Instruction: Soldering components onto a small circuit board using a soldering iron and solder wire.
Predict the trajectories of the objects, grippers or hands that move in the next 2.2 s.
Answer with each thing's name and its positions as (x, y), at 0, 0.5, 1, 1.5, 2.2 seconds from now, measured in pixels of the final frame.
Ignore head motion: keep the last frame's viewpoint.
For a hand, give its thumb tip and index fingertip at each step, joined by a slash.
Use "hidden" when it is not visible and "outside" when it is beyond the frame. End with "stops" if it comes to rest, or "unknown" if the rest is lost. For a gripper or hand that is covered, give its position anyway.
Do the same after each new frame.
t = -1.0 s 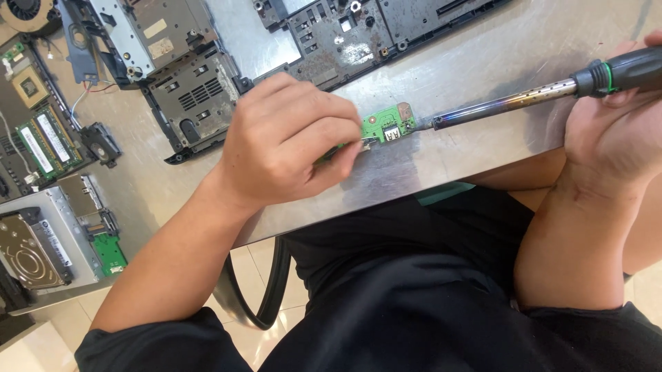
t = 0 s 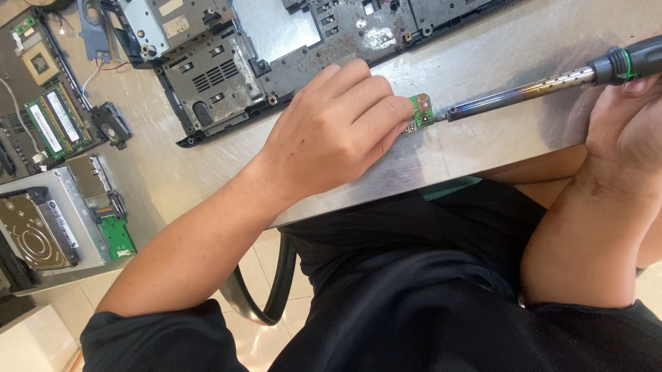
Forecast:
right hand: outside/(652, 78) outside/(655, 96) stops

